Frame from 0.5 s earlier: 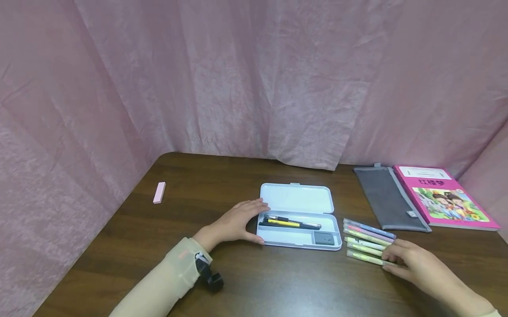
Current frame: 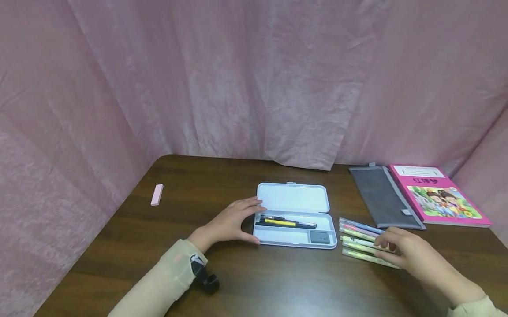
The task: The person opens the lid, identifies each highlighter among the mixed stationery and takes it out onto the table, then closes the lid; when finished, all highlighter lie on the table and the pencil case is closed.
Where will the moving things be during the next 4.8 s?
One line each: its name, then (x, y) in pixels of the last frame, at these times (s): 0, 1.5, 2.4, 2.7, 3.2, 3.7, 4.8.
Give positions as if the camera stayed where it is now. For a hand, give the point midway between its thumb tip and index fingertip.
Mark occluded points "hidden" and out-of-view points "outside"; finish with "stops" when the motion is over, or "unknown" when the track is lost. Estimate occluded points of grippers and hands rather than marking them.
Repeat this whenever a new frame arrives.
left hand: (261, 224) (255, 197) (256, 199) (256, 199) (256, 200) (256, 203) (256, 205)
right hand: (372, 251) (328, 206) (327, 208) (326, 210) (327, 210) (328, 211) (329, 205)

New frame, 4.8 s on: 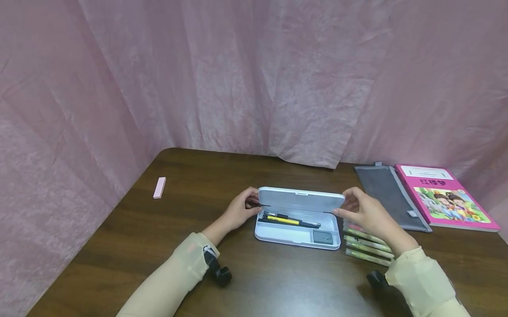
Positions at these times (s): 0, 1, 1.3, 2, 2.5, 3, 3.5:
left hand: (259, 202) (260, 204) (261, 204) (269, 214) (274, 216) stops
right hand: (334, 204) (327, 203) (326, 207) (321, 219) (317, 224) stops

